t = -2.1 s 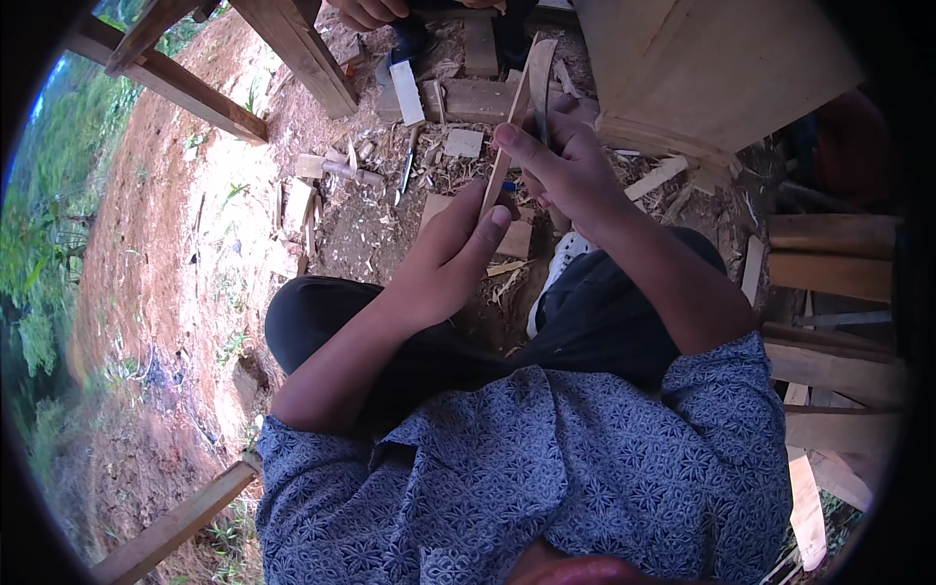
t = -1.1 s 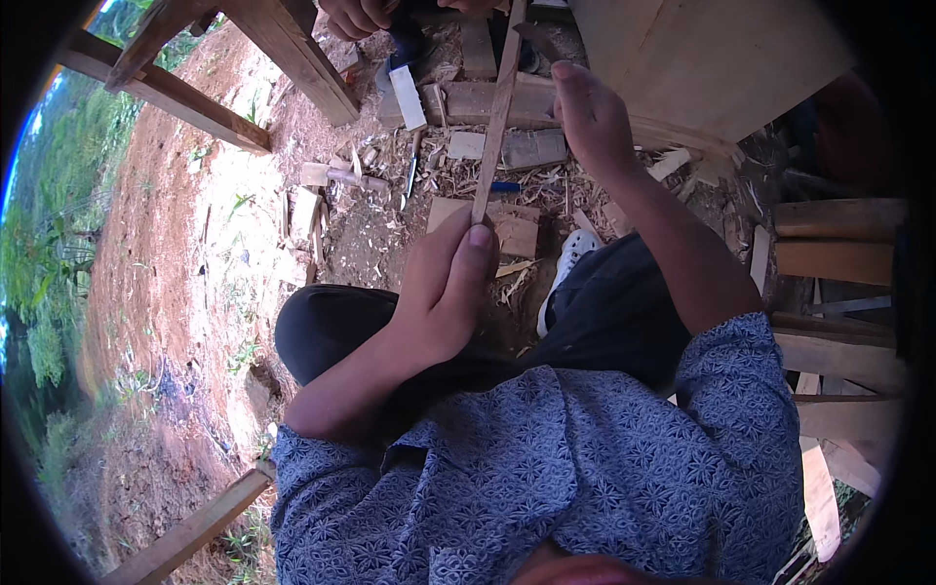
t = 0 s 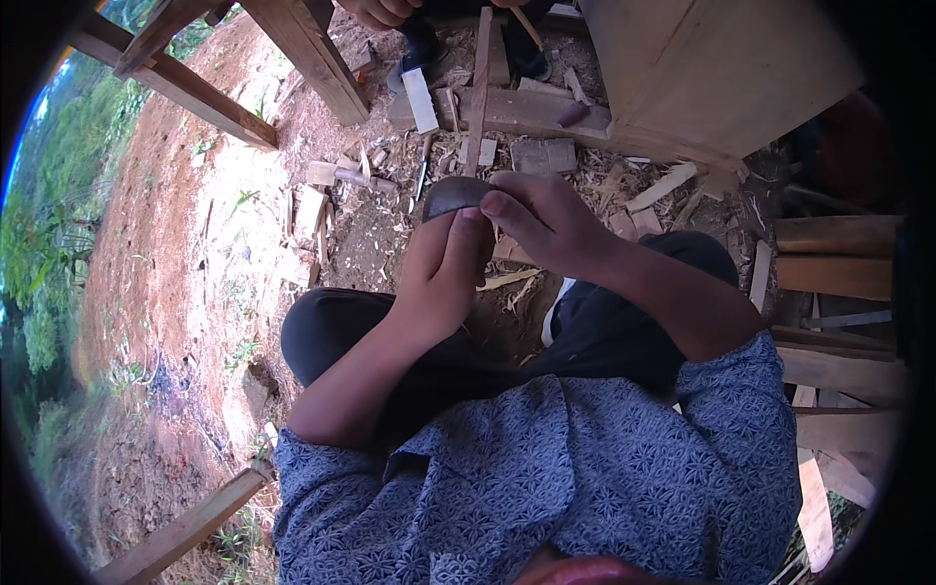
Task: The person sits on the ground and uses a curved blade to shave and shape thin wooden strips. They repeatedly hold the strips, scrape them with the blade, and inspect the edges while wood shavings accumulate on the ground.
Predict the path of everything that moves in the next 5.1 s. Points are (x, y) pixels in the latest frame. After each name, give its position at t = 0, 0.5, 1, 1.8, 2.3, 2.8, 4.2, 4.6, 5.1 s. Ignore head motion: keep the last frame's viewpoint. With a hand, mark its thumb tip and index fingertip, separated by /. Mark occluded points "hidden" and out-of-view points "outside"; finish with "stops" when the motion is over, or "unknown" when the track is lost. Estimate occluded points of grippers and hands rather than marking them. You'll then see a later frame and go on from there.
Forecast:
thin wooden strip: (477, 111) (489, 110) (476, 109) (479, 112) (479, 108) hidden (442, 216) (439, 211) (456, 208)
curved-blade knife: (462, 190) (489, 157) (464, 183) (467, 161) (473, 149) (494, 221) (455, 236) (458, 237) (473, 230)
left hand: (468, 206)/(481, 240) (469, 201)/(482, 244) (461, 202)/(471, 247) (472, 198)/(488, 226) (467, 191)/(478, 227) (452, 205)/(439, 211) (432, 204)/(423, 202) (424, 201)/(423, 199) (443, 196)/(442, 194)
right hand: (487, 191)/(504, 211) (501, 170)/(526, 171) (479, 196)/(498, 203) (483, 173)/(509, 180) (495, 161)/(509, 185) (485, 237)/(489, 231) (458, 263)/(459, 240) (465, 266)/(464, 237) (477, 257)/(477, 230)

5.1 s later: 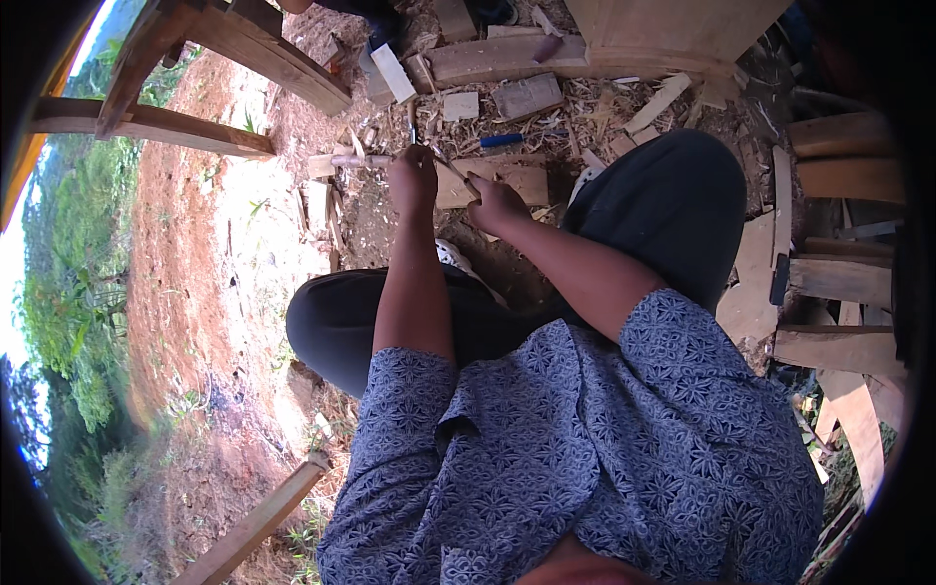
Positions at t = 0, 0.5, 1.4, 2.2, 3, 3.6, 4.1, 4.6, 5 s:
curved-blade knife: (467, 180) (457, 172) (465, 172) (466, 178) (455, 167) (458, 172) (461, 176) (456, 173) (449, 162)
right hand: (475, 205)/(472, 179) (470, 202)/(460, 168) (473, 200)/(466, 170) (471, 196)/(463, 169) (470, 194)/(463, 168) (471, 197)/(460, 167) (467, 191)/(461, 163) (468, 199)/(459, 169) (470, 200)/(462, 170)

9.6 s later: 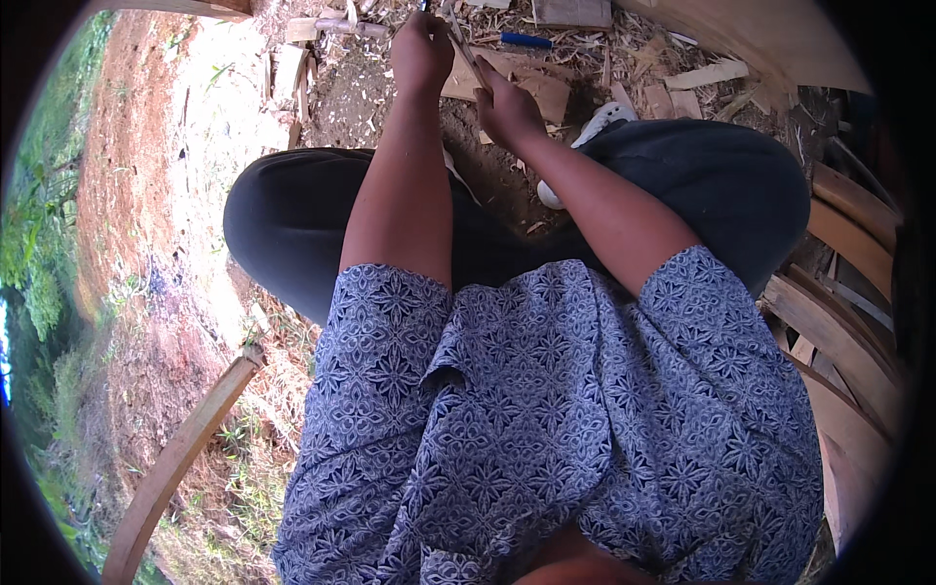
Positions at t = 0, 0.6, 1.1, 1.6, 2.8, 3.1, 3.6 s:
curved-blade knife: (468, 53) (469, 61) (464, 49) (464, 53) (480, 80) (463, 58) (470, 63)

